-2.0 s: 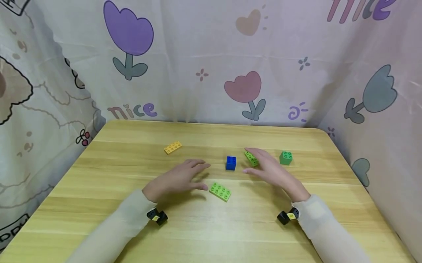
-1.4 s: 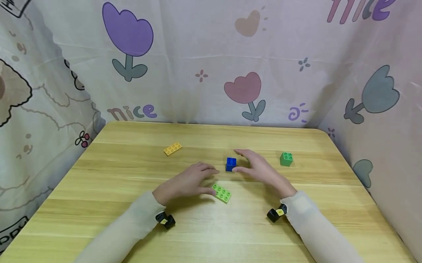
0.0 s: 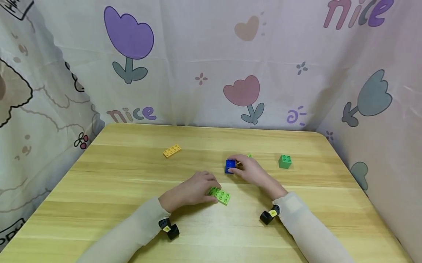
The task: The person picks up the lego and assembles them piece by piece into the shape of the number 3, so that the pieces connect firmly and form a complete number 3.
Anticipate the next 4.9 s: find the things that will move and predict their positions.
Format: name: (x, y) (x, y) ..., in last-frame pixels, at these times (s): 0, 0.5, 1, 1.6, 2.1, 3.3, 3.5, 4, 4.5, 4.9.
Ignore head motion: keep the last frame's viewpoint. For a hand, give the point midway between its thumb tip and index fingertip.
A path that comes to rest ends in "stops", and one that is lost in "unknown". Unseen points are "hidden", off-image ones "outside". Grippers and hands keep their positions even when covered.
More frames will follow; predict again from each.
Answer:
lime green flat lego plate: (220, 195) (219, 192) (218, 190) stops
blue square lego brick: (230, 166) (230, 166) (231, 167) (231, 168) (229, 173) (225, 183) stops
right hand: (225, 165) (225, 165) (225, 166) (226, 167) (224, 173) (219, 185) (218, 185) stops

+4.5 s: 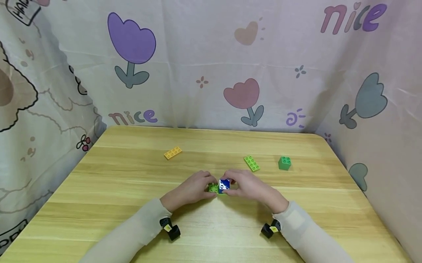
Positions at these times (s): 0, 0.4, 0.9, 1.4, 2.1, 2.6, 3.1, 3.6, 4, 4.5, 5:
left hand: (213, 192) (213, 193) (213, 193) (213, 193) (212, 192) (210, 186) (194, 167) (177, 155) (171, 153) stops

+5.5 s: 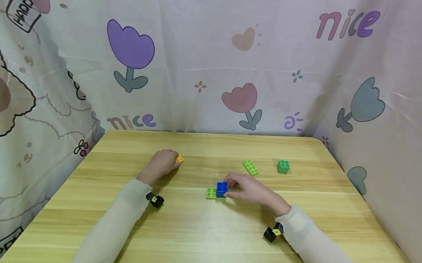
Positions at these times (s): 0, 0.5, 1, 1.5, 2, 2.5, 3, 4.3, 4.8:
yellow flat lego plate: (178, 159) (181, 158) (190, 158) (200, 165) (208, 172) (213, 177) (216, 183) (219, 186) (219, 188)
left hand: (172, 162) (176, 158) (187, 159) (198, 167) (208, 174) (214, 180) (216, 185) (220, 189) (220, 190)

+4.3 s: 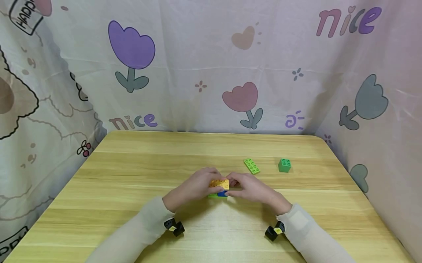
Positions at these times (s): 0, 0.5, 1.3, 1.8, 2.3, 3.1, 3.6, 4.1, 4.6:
left hand: (221, 187) (221, 189) (215, 187) (212, 187) (213, 187) (213, 187) (214, 187) (218, 188) (219, 187)
right hand: (220, 190) (220, 191) (222, 192) (222, 192) (223, 188) (249, 178) (264, 170) (275, 164) (280, 162)

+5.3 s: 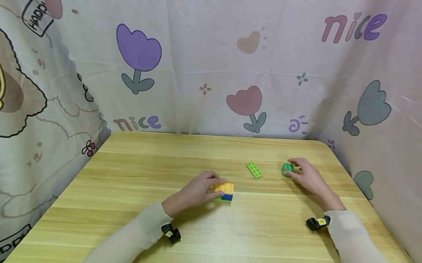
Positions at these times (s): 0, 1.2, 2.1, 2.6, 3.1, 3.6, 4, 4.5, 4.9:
green square lego brick: (288, 169) (287, 169) (280, 169) (274, 170) (263, 172) (248, 176) (238, 180) (233, 182) (231, 182)
right hand: (284, 167) (282, 168) (274, 168) (269, 170) (257, 173) (241, 176) (231, 180) (225, 183) (224, 184)

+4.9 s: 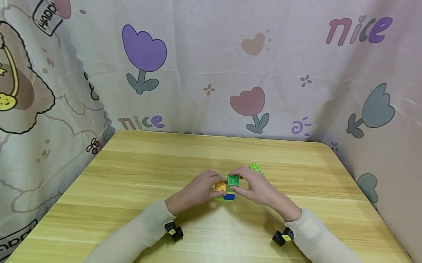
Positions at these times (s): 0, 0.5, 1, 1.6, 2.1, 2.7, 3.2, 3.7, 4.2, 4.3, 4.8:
right hand: (226, 184) (224, 184) (225, 185) (225, 185) (225, 186) (225, 186) (226, 185) (233, 180) (246, 170) (247, 170) (252, 171)

